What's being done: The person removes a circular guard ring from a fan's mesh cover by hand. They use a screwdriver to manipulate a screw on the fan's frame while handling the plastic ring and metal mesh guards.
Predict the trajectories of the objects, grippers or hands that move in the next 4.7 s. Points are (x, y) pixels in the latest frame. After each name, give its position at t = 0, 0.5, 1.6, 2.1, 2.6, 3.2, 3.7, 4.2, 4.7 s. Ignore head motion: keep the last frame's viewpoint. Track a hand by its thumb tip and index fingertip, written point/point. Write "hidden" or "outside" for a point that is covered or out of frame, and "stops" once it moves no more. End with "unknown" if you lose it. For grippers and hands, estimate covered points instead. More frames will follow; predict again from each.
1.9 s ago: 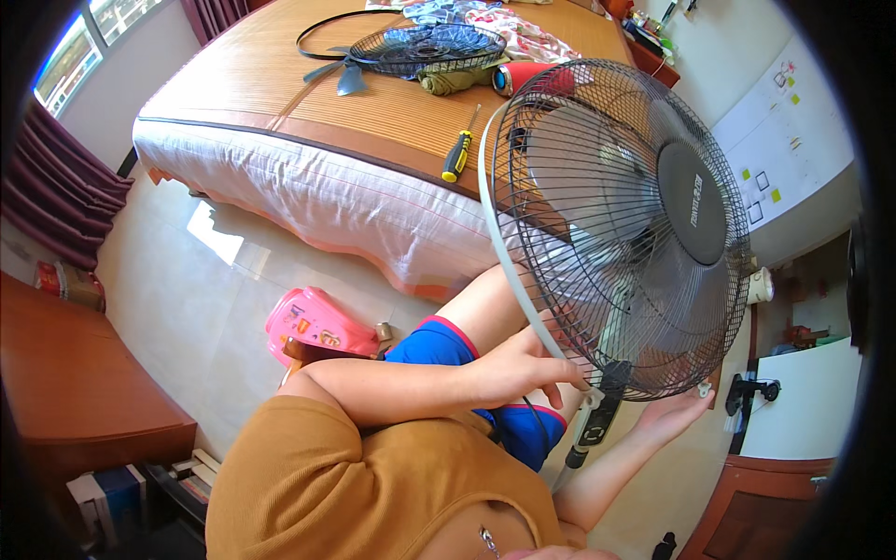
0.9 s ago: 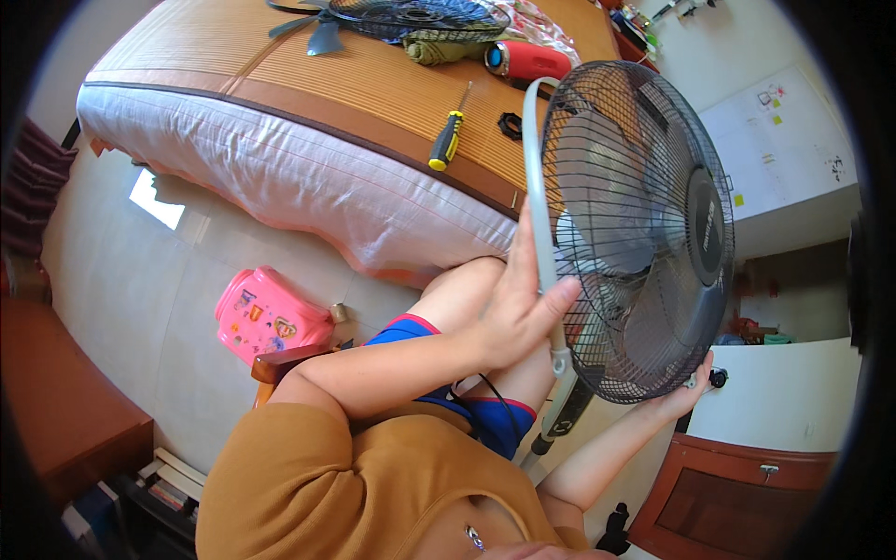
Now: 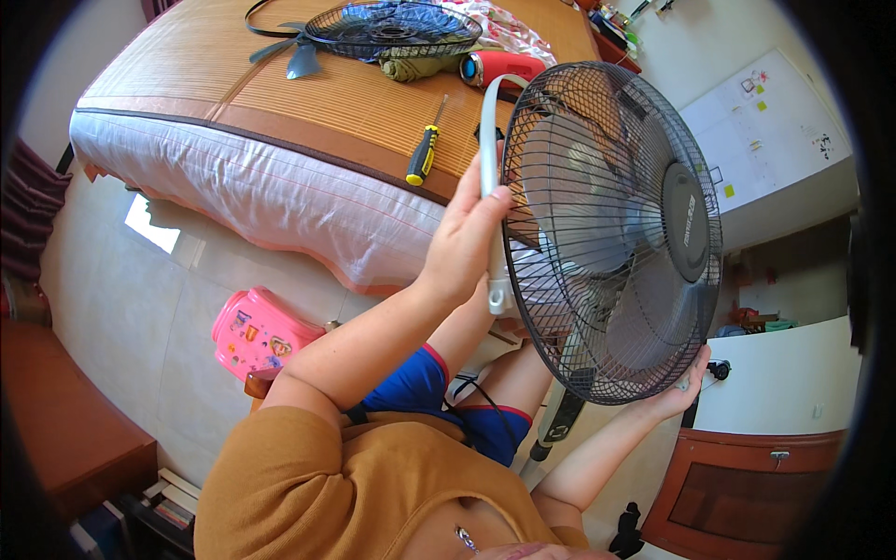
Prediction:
light gray plastic guard ring: (489, 119) (460, 52) (231, 94) (221, 108) (229, 151) (148, 181) (207, 139) (190, 157) (205, 143)
small metal screw: hidden hidden (486, 211) (493, 207) (441, 307) (444, 333) (448, 334) (425, 322) (407, 311)
left hand: (503, 191)/(499, 147) (460, 108)/(472, 82) (435, 232)/(447, 210) (410, 203)/(432, 195) (393, 254)/(431, 225) (454, 307)/(472, 279) (422, 332)/(451, 295) (454, 282)/(473, 258) (431, 238)/(451, 226)
right hand: (696, 369)/(706, 343) (725, 349)/(752, 335) (433, 252)/(429, 222) (489, 220)/(492, 209) (452, 310)/(455, 304) (446, 334)/(458, 332) (439, 345)/(450, 336) (432, 318)/(446, 316) (423, 313)/(434, 296)

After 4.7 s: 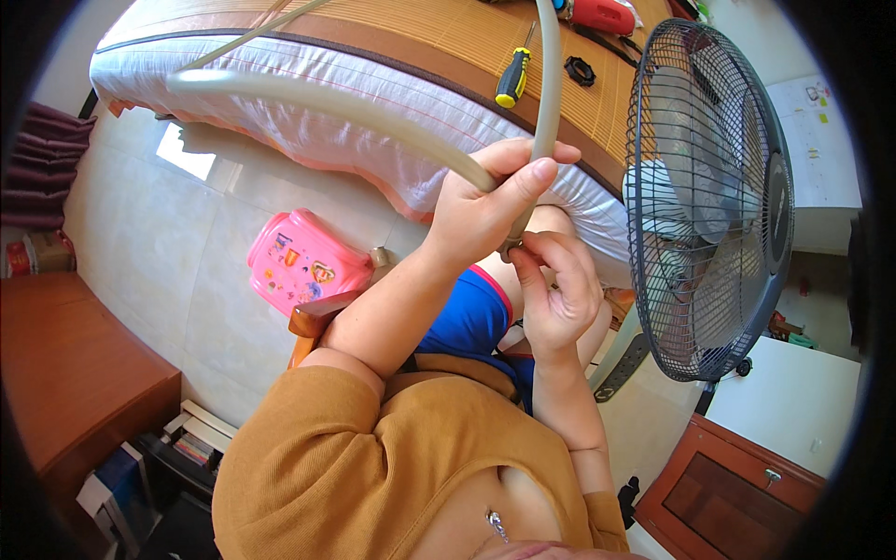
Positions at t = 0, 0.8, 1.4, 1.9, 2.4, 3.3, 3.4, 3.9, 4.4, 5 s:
light gray plastic guard ring: (259, 31) (342, 56) (286, 14) outside outside outside outside outside outside (623, 18)
left hand: (549, 165)/(567, 157) (554, 159)/(563, 152) (490, 132)/(523, 99) (366, 88)/(426, 99) (378, 70)/(377, 62) (507, 106)/(522, 90) (509, 104)/(523, 89) (497, 128)/(512, 111) (488, 152)/(503, 137) (491, 202)/(506, 192)
right hand: (515, 251)/(532, 233) (502, 275)/(516, 254) (549, 295)/(577, 280) unknown

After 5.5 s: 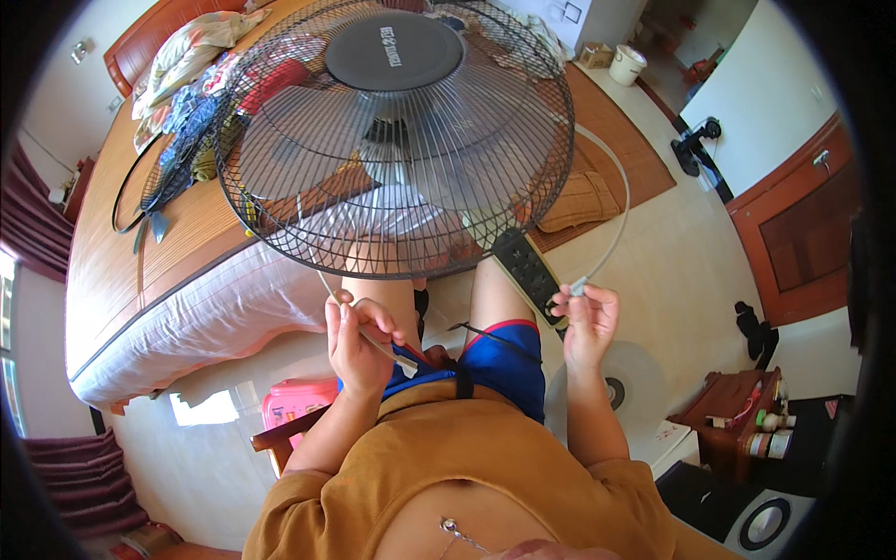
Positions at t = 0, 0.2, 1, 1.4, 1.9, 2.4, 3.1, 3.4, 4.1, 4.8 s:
light gray plastic guard ring: (622, 171) (622, 157) (596, 152) (230, 142) (243, 133) outside (223, 139) (221, 146) (585, 146) (590, 161)
left hand: (344, 305)/(355, 295) (352, 297)/(361, 290) (293, 296)/(281, 279) (282, 275)/(270, 265) (277, 245)/(263, 229) (225, 191)/(222, 181) (249, 271)/(241, 252) (256, 282)/(248, 262) (321, 277)/(316, 256) (364, 279)/(363, 262)
right hand: (575, 302)/(587, 289) (566, 289)/(578, 284) (586, 221)/(584, 205) (573, 155)/(564, 151) (577, 122)/(570, 117) (597, 81)/(593, 71) (621, 151)/(618, 140) (615, 161)/(612, 148) (592, 193)/(584, 176) (571, 238)/(561, 226)

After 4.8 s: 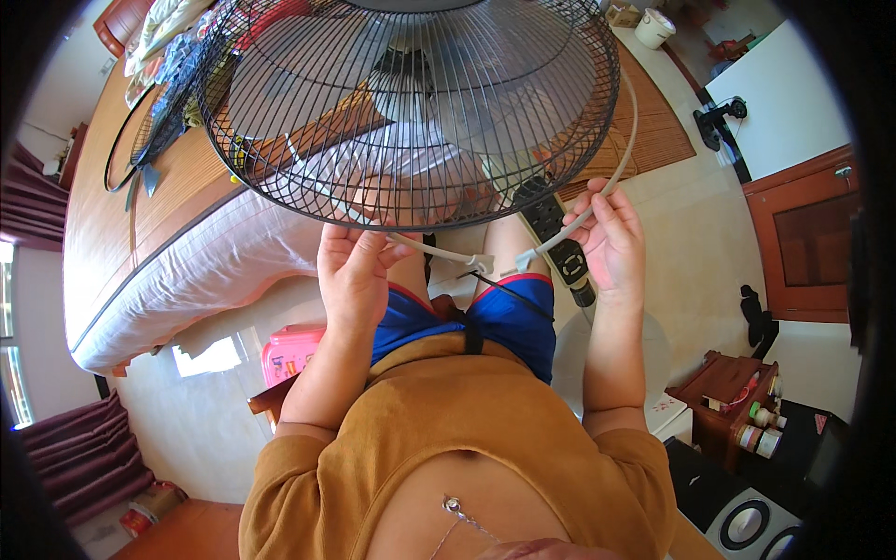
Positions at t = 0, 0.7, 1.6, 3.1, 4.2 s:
light gray plastic guard ring: (634, 119) (636, 35) (606, 2) (208, 133) (622, 58)
left hand: (370, 228)/(369, 209) (236, 213)/(220, 189) unknown
right hand: (603, 198)/(592, 183) (639, 135)/(644, 115) (645, 162)/(648, 136) (617, 182)/(621, 153) (604, 167)/(602, 139)

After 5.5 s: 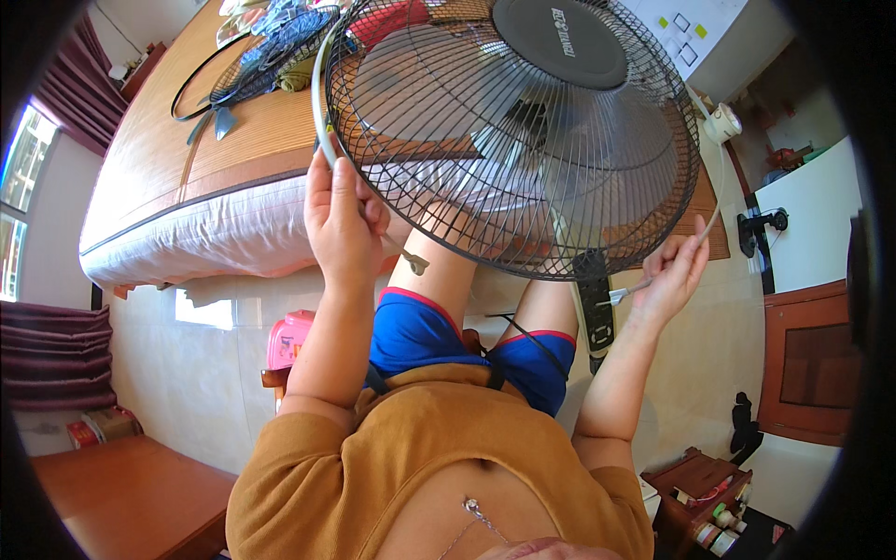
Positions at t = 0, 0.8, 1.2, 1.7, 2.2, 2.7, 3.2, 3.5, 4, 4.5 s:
light gray plastic guard ring: (318, 84) outside outside outside outside outside outside outside outside outside
left hand: (343, 164)/(339, 138) (257, 103)/(233, 90) (274, 77)/(280, 49) (336, 1)/outside outside outside (336, 13)/(345, 12) (333, 20)/(341, 21) (330, 21)/(338, 33) (302, 42)/(309, 47)
right hand: (693, 236)/(695, 218) (761, 138)/(761, 123) (716, 130)/(721, 121) (686, 59)/(684, 47) (665, 46)/(657, 33) (669, 72)/(658, 62) (680, 96)/(668, 86) (683, 99)/(672, 88) (691, 102)/(680, 94) (688, 115)/(674, 108)

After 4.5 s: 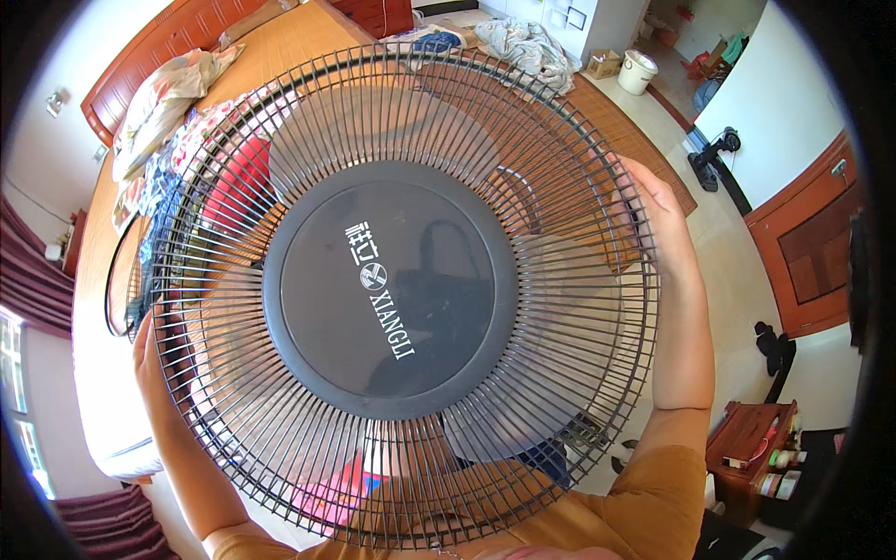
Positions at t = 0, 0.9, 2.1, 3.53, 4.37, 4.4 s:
light gray plastic guard ring: (399, 56) (233, 125) (467, 63) (421, 538) (430, 489) (428, 487)
left hand: (152, 312)/(163, 302) (166, 341)/(179, 316) (213, 459)/(199, 434) (235, 456)/(252, 429) (251, 447)/(281, 406) (253, 448)/(286, 407)
right hand: (624, 171)/(600, 160) (658, 196)/(637, 187) (655, 285)/(636, 261) (664, 347)/(624, 303) (666, 332)/(606, 310) (665, 331)/(605, 308)

